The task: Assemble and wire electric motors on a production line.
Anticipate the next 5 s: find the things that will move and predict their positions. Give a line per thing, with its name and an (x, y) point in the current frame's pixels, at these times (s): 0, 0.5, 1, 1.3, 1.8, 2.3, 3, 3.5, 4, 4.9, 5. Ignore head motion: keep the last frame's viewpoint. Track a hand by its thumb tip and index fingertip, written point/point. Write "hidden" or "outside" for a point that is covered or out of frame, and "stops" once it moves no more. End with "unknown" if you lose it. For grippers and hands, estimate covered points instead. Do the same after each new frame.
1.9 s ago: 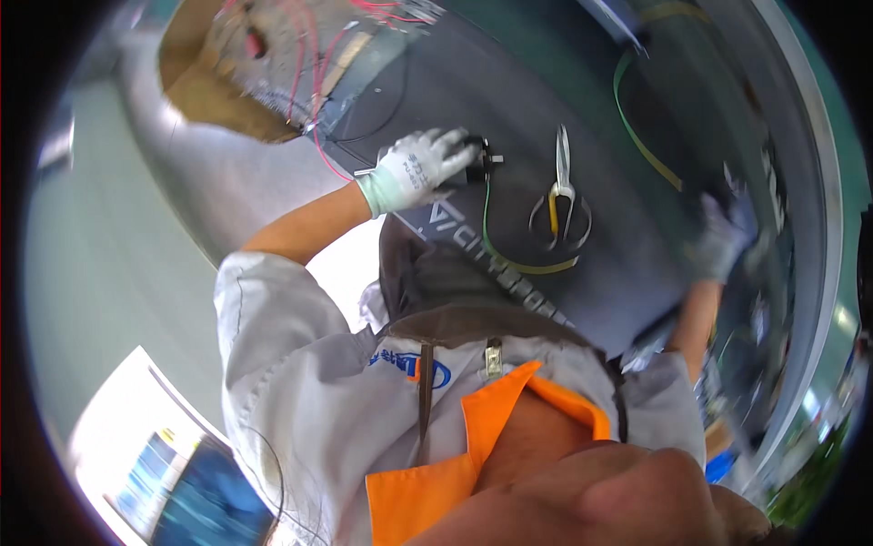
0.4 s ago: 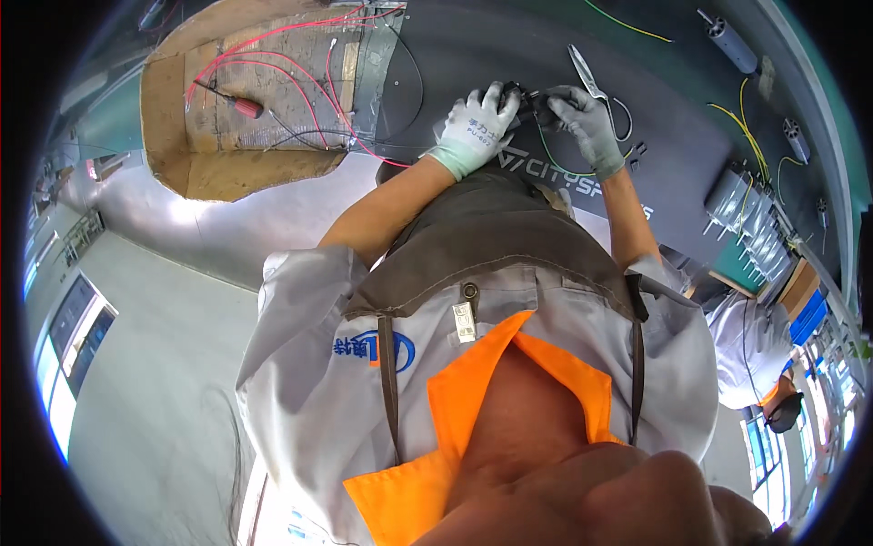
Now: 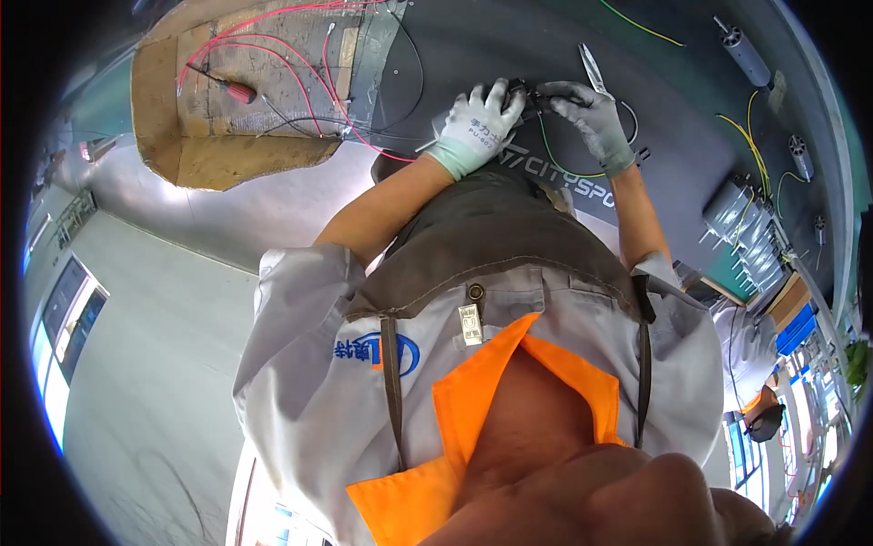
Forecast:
right hand: (555, 101)/(545, 88) (567, 108)/(554, 91) (559, 99)/(549, 88) (553, 94)/(545, 81) (541, 94)/(533, 86) stops

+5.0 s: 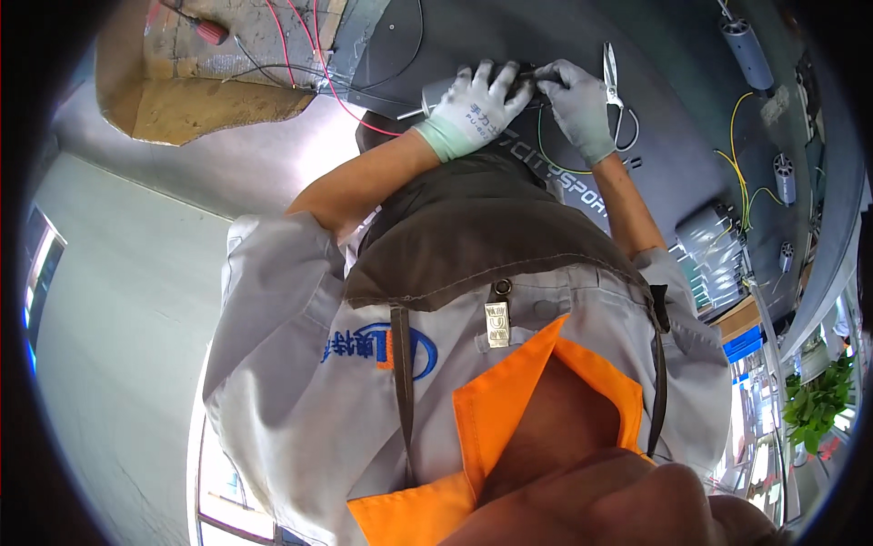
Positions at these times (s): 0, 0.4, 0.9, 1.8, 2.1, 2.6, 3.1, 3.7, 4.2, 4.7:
grey cylindrical motor with black cap and wires: (484, 90) (496, 94) (501, 91) (500, 88) (505, 99) (502, 97) (509, 96) (507, 100) (505, 70) hidden
scissors with yellow-wrapped handle: (614, 98) (614, 98) (614, 98) (614, 98) (615, 108) (618, 133) (553, 118) (601, 130) (628, 150) (576, 179)
left hand: (506, 107)/(530, 84) (493, 117)/(528, 81) (494, 109)/(527, 83) (490, 123)/(517, 91) (486, 122)/(513, 78) (490, 118)/(519, 77) (491, 118)/(519, 80) (491, 119)/(518, 79) (504, 104)/(498, 27) unknown
right hand: (545, 81)/(542, 72) (544, 84)/(551, 90) (538, 87)/(551, 97) (536, 92)/(544, 99) (597, 115)/(617, 100) (604, 141)/(625, 112) (574, 125)/(588, 107) (596, 127)/(608, 100) (621, 145)/(633, 128) (574, 177)/(589, 155)

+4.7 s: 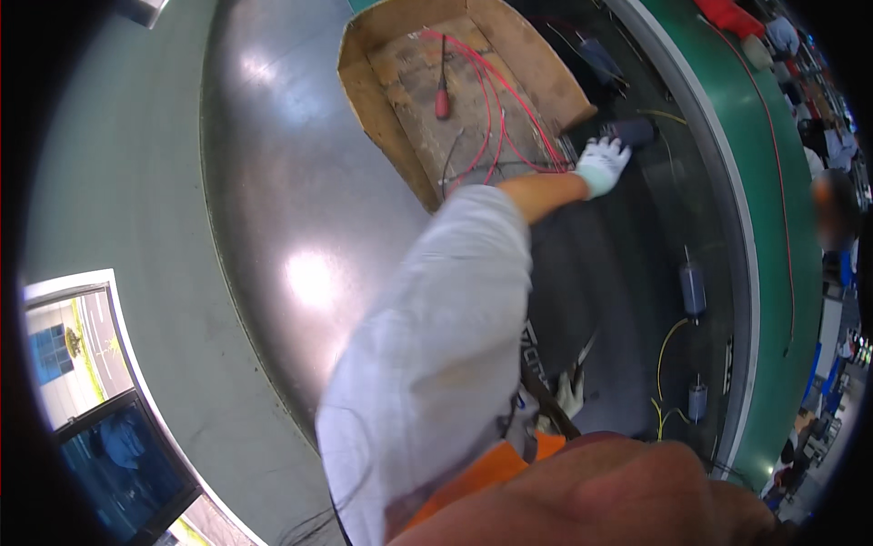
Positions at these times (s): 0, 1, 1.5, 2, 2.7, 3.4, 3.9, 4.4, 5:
grey cylindrical motor with black cap and wires: (628, 134) outside hidden hidden hidden hidden hidden hidden hidden
scissors with yellow-wrapped handle: (577, 367) (297, 115) (268, 3) outside outside outside stops
left hand: (611, 172)/(623, 147) (292, 123)/(300, 117) (233, 188)/(235, 188) (227, 58)/(228, 59) outside outside outside outside outside
right hand: (562, 376)/(577, 364) (300, 132)/(315, 114) (265, 14)/(272, 10) outside outside outside outside outside outside

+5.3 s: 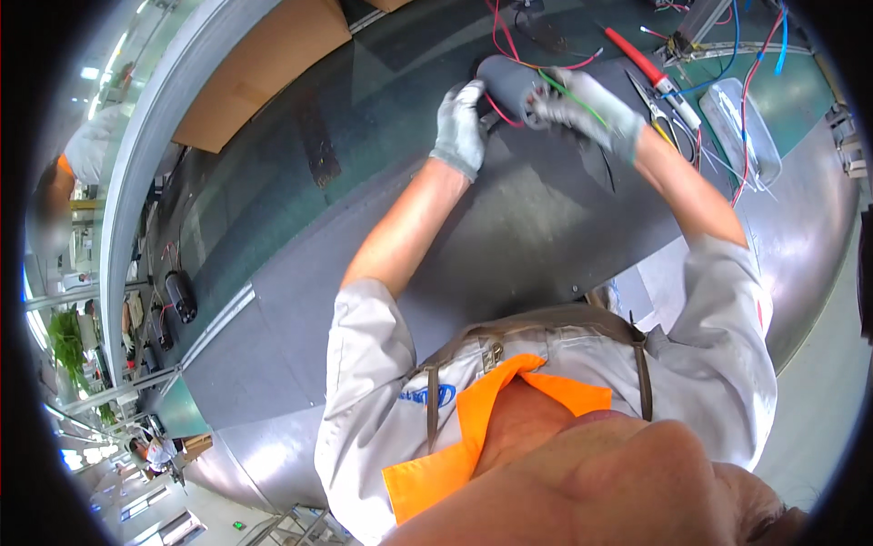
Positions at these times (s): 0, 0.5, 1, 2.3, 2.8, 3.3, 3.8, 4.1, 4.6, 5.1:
grey cylindrical motor with black cap and wires: (513, 86) (522, 219) (510, 229) (504, 246) (505, 248) (528, 249) (508, 254) (512, 263) (512, 258) (519, 256)
white cable tie: hidden hidden hidden hidden hidden hidden hidden hidden (484, 186) (508, 189)
left hand: (480, 88)/(479, 84) (399, 263)/(406, 242) (436, 341)/(443, 307) (461, 191)/(469, 210) (471, 199)/(471, 210) (504, 203)/(501, 210) (496, 201)/(486, 227) (487, 210)/(488, 240) (488, 200)/(489, 199) (504, 200)/(504, 194)
right hand: (534, 109)/(532, 86) (555, 264)/(565, 212) (549, 274)/(548, 225) (713, 154)/(707, 147) (681, 107)/(678, 98) (692, 110)/(688, 100) (637, 178)/(614, 165) (535, 225)/(526, 214) (525, 197)/(514, 182) (517, 187)/(498, 157)

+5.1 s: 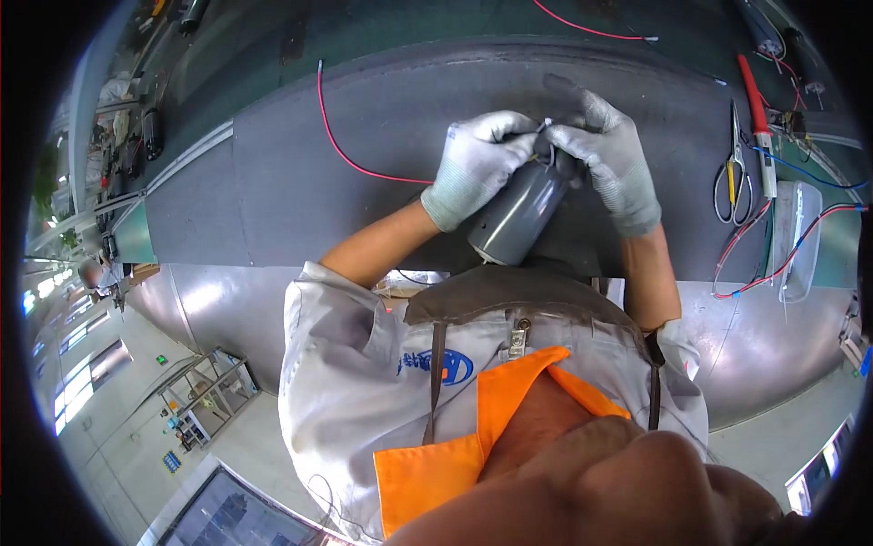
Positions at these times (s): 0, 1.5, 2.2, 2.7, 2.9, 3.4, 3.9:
scissors with yellow-wrapped handle: (735, 161) (735, 161) (735, 161) (669, 253) (683, 257) (626, 228) (691, 202)
grey cylindrical motor with black cap and wires: (522, 206) (577, 231) (557, 231) (550, 224) stops
white cable tie: (546, 127) hidden (617, 138) (645, 136) (645, 155) (644, 157) hidden
left hand: (536, 137)/(538, 129) (576, 198)/(585, 184) (564, 206)/(572, 183) (648, 151)/(634, 147) (666, 157)/(653, 140) (665, 152)/(659, 126) (495, 252)/(503, 187)
right hand: (558, 130)/(552, 88) (656, 154)/(626, 146) (692, 140)/(702, 129) (662, 290)/(689, 256) (658, 281)/(684, 243) (612, 262)/(639, 209) (634, 231)/(644, 217)

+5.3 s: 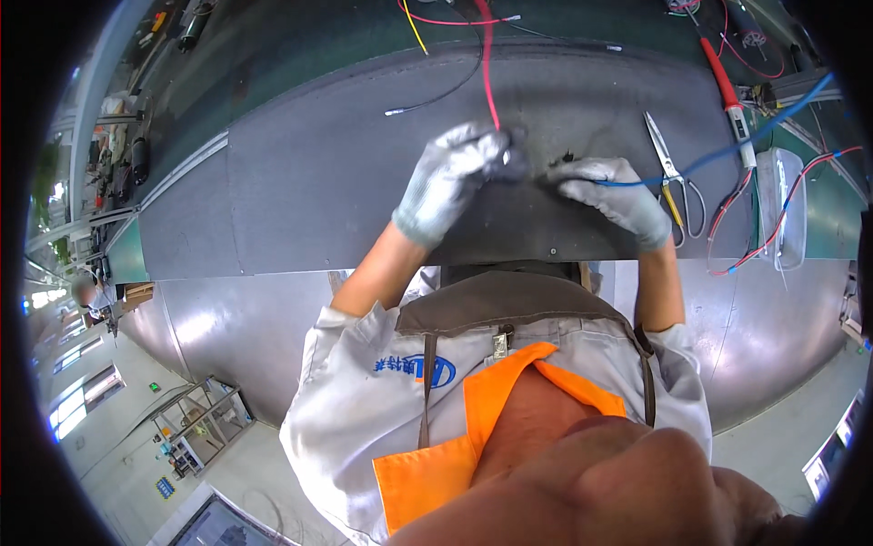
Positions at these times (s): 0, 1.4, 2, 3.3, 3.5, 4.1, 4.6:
black test clip on blue cable: (562, 171) (573, 146) (571, 142) (517, 149) (520, 141) (535, 137) (569, 40)
red and white test probe: (730, 100) (730, 100) (730, 100) (483, 10) (484, 11) (685, 70) (685, 70)
left hand: (489, 142)/(506, 138) (535, 111)/(552, 111) (538, 118)/(556, 117) (465, 122)/(492, 110) (471, 115)/(500, 106) (491, 102)/(519, 113) (400, 76)/(389, 48)
right hand: (569, 190)/(561, 176) (588, 161)/(576, 111) (577, 153)/(573, 101) (536, 19)/(524, 2) (543, 20)/(529, 2) (631, 171)/(610, 117) (539, 11)/outside

